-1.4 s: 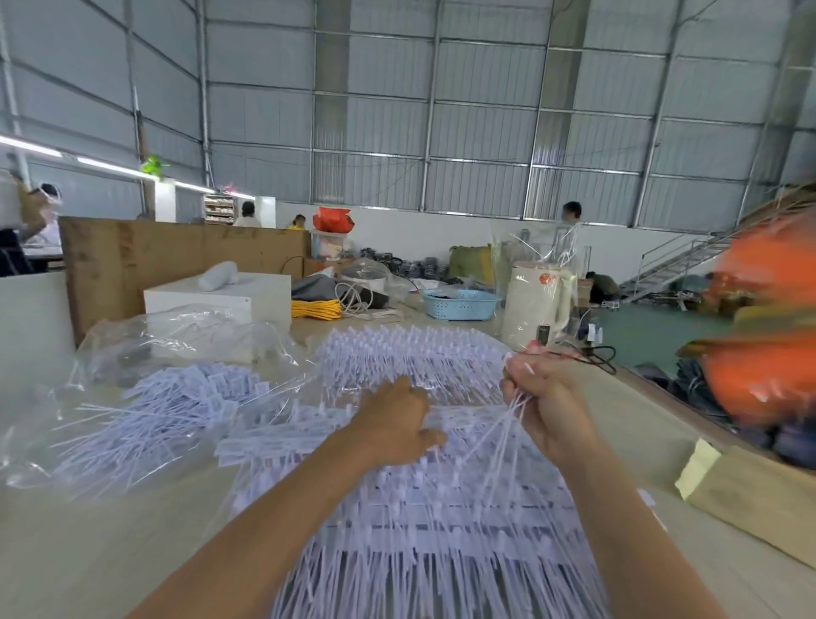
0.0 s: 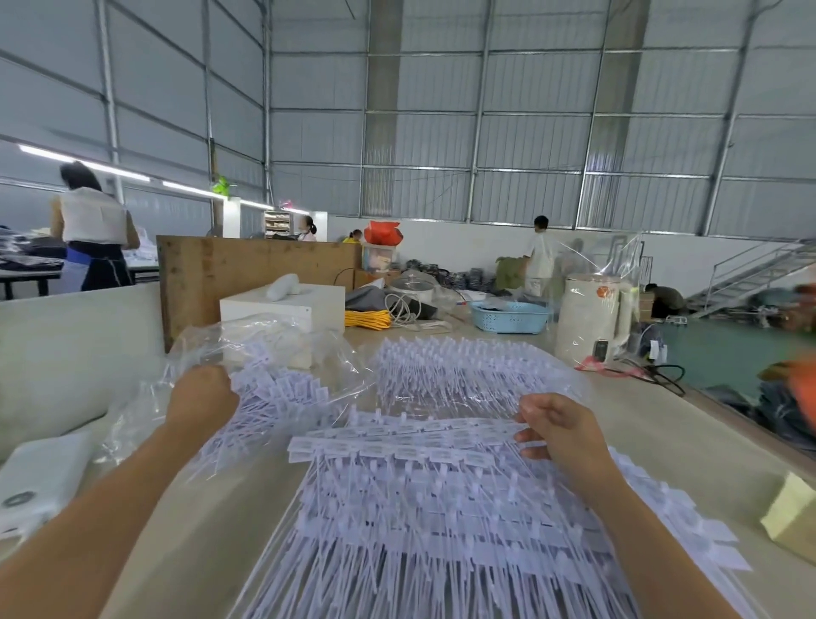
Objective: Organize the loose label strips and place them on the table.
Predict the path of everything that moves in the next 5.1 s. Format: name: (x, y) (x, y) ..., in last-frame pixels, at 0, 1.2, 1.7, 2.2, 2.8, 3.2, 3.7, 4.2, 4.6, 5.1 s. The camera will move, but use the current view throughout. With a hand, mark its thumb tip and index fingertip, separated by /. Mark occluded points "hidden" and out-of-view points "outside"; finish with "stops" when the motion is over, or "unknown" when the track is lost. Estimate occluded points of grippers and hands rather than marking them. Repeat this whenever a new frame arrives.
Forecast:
small bunch of white label ties: hidden (474, 423) (497, 434) (480, 444) (488, 433) (486, 425) (489, 427) (586, 384) (496, 432) (509, 423)
left hand: (217, 395)/(217, 396) (471, 437)/(456, 432) (500, 436)/(482, 452) (490, 437)/(480, 453) (490, 440)/(494, 420) (485, 426)/(472, 443) (478, 425)/(471, 435) (472, 433)/(477, 450) (488, 444)/(489, 398) (491, 418)/(476, 429)
right hand: (524, 406)/(518, 404) (529, 434)/(527, 439) (500, 432)/(506, 453) (568, 387)/(564, 400) (485, 411)/(488, 420) (492, 425)/(491, 428) (497, 419)/(496, 427) (588, 375)/(585, 376) (494, 418)/(497, 427) (504, 410)/(503, 417)

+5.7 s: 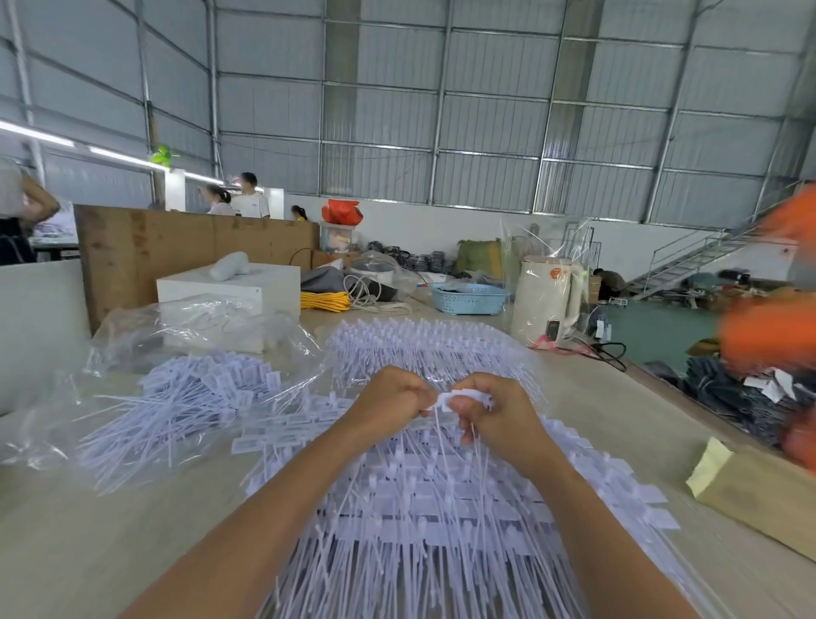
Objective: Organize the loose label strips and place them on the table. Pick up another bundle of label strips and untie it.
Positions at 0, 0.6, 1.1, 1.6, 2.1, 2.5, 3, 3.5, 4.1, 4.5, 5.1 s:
small bunch of white label ties: (456, 401) (523, 379) (460, 404) (458, 400) (525, 373) (476, 350) (212, 368) hidden hidden hidden hidden
left hand: (434, 394)/(437, 409) (414, 407)/(436, 412) (439, 415)/(439, 383) (440, 408)/(440, 386) (524, 416)/(530, 436) (440, 368)/(443, 382) (188, 375)/(203, 372) (207, 384)/(203, 365) (397, 443)/(393, 424) (411, 400)/(403, 394) (441, 377)/(435, 392)
right hand: (452, 397)/(450, 403) (518, 358)/(514, 362) (463, 380)/(464, 394) (460, 385)/(470, 400) (508, 332)/(515, 351) (504, 325)/(497, 327) (462, 369)/(464, 361) (437, 399)/(436, 389) (447, 402)/(447, 394) (459, 397)/(450, 398) (437, 396)/(439, 415)

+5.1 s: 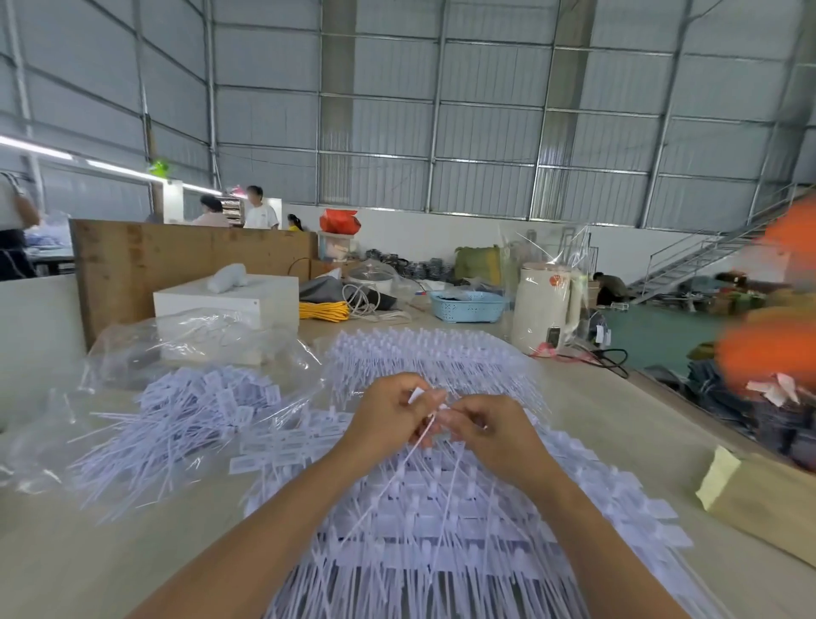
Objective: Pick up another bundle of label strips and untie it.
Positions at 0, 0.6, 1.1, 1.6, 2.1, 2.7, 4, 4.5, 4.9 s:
small bunch of white label ties: (431, 408) (338, 377) (432, 408) (433, 407) (380, 389) (452, 414) (163, 407) hidden hidden
left hand: (442, 391)/(436, 407) (367, 361)/(364, 385) (452, 384)/(448, 411) (446, 392)/(440, 406) (403, 375)/(394, 395) (452, 362)/(465, 377) (147, 400)/(154, 411) (157, 413)/(154, 396) (390, 385)/(399, 387)
right hand: (438, 411)/(440, 431) (504, 349)/(519, 366) (439, 426)/(446, 372) (437, 413)/(439, 439) (459, 382)/(468, 405) (451, 384)/(439, 392) (456, 413)/(456, 398) (440, 433)/(436, 421) (482, 407)/(478, 399)

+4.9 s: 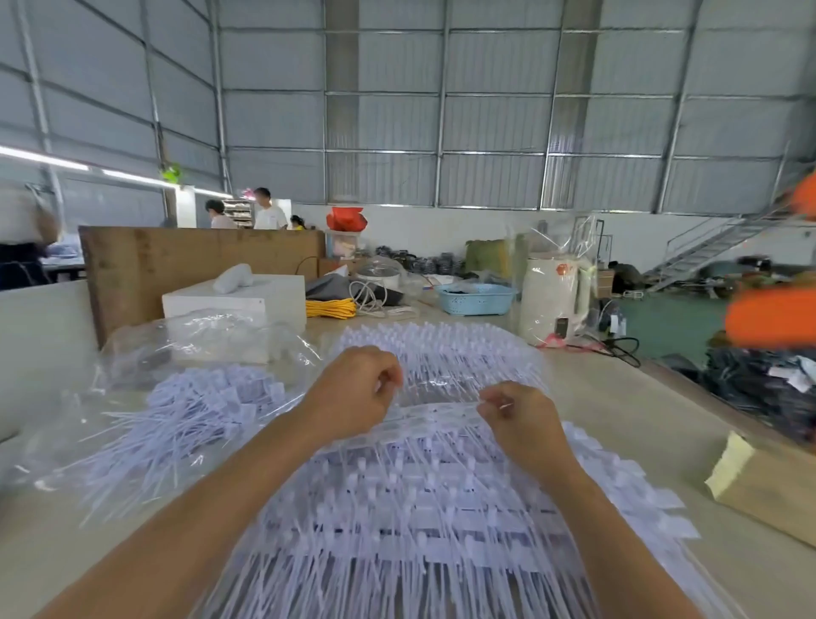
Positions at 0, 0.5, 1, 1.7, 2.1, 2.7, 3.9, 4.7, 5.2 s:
long strip of white label ties: (398, 426) (396, 422) (420, 334) (354, 446) (373, 435) (441, 394) (485, 422) (495, 425) (491, 398)
left hand: (388, 379)/(398, 380) (436, 422)/(424, 417) (450, 339)/(455, 317) (474, 419)/(460, 402) (474, 422)/(459, 405) (385, 439)/(376, 411) (376, 381)/(371, 397) (389, 386)/(382, 422) (382, 409)/(371, 429)
right hand: (483, 398)/(479, 391) (523, 410)/(522, 399) (567, 357)/(564, 341) (515, 401)/(514, 413) (532, 385)/(525, 397) (635, 372)/(613, 369) (379, 441)/(401, 441) (386, 410)/(378, 412) (384, 419)/(386, 427)

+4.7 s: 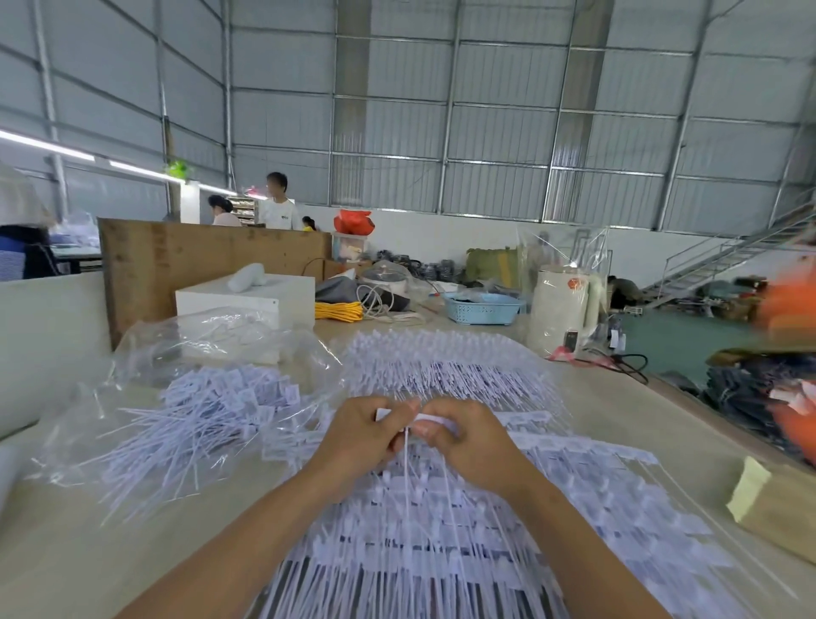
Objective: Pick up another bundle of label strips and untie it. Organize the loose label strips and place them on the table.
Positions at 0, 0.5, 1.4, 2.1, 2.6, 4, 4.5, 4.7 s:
long strip of white label ties: (525, 440) (522, 412) (589, 337) (604, 300) (525, 441) (572, 451) (554, 456) (561, 451)
small bunch of white label ties: hidden hidden (384, 414) (370, 420) (372, 421) (353, 405) (388, 417) (389, 414)
left hand: (417, 396)/(410, 432) (409, 418)/(399, 439) (396, 390)/(396, 410) (364, 380)/(397, 407) (370, 367)/(404, 408) (361, 360)/(364, 386) (427, 399)/(427, 420) (420, 411)/(416, 417)
right hand: (412, 419)/(404, 421) (411, 429)/(414, 437) (434, 352)/(414, 352) (441, 225)/(440, 216) (376, 423)/(370, 387) (425, 389)/(423, 395) (411, 427)/(400, 393) (420, 427)/(424, 417)

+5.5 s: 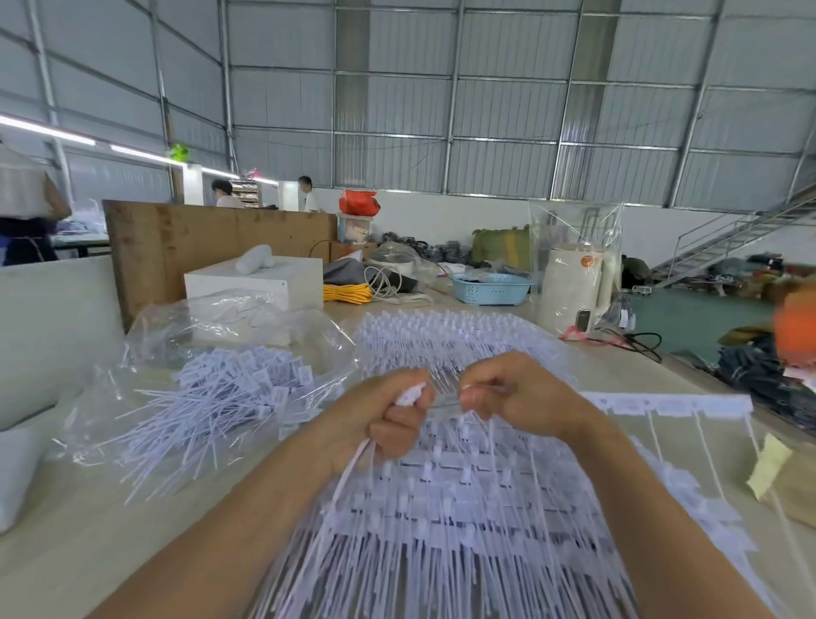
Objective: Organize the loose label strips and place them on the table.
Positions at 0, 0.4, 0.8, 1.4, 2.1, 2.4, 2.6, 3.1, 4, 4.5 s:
long strip of white label ties: (618, 403) (597, 350) (531, 404) (534, 406) (547, 400) (563, 414) (559, 424) (550, 422) (552, 429) (547, 432)
small bunch of white label ties: (404, 403) (398, 413) (400, 405) (403, 390) (397, 411) (381, 381) (358, 348) (267, 283) (318, 380) (253, 315)
left hand: (435, 375)/(428, 399) (405, 368)/(432, 398) (383, 345)/(430, 377) (433, 373)/(439, 387) (441, 381)/(431, 388) (427, 353)/(422, 349) (382, 362)/(375, 329) (280, 319)/(279, 280) (317, 336)/(334, 357) (245, 341)/(254, 324)
right hand: (458, 394)/(462, 410) (513, 279)/(498, 301) (421, 388)/(394, 372) (436, 391)/(447, 410) (432, 391)/(432, 402) (465, 376)/(475, 397) (451, 399)/(456, 416) (444, 395)/(447, 408) (440, 412)/(444, 423) (438, 419)/(440, 430)

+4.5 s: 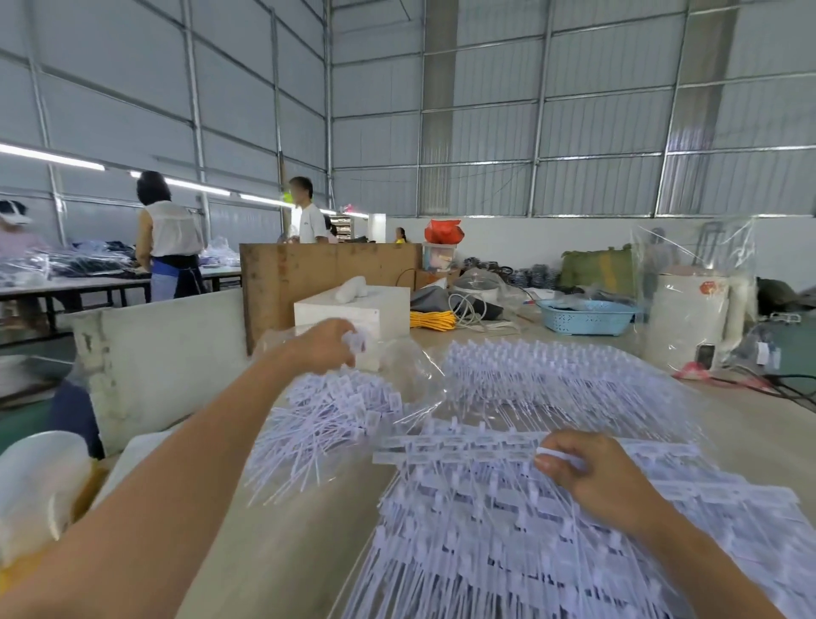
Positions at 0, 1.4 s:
long strip of white label ties: (669, 490) (684, 469)
left hand: (346, 367)/(354, 352) (561, 426)/(570, 450)
right hand: (534, 460)/(537, 473) (564, 461)/(570, 452)

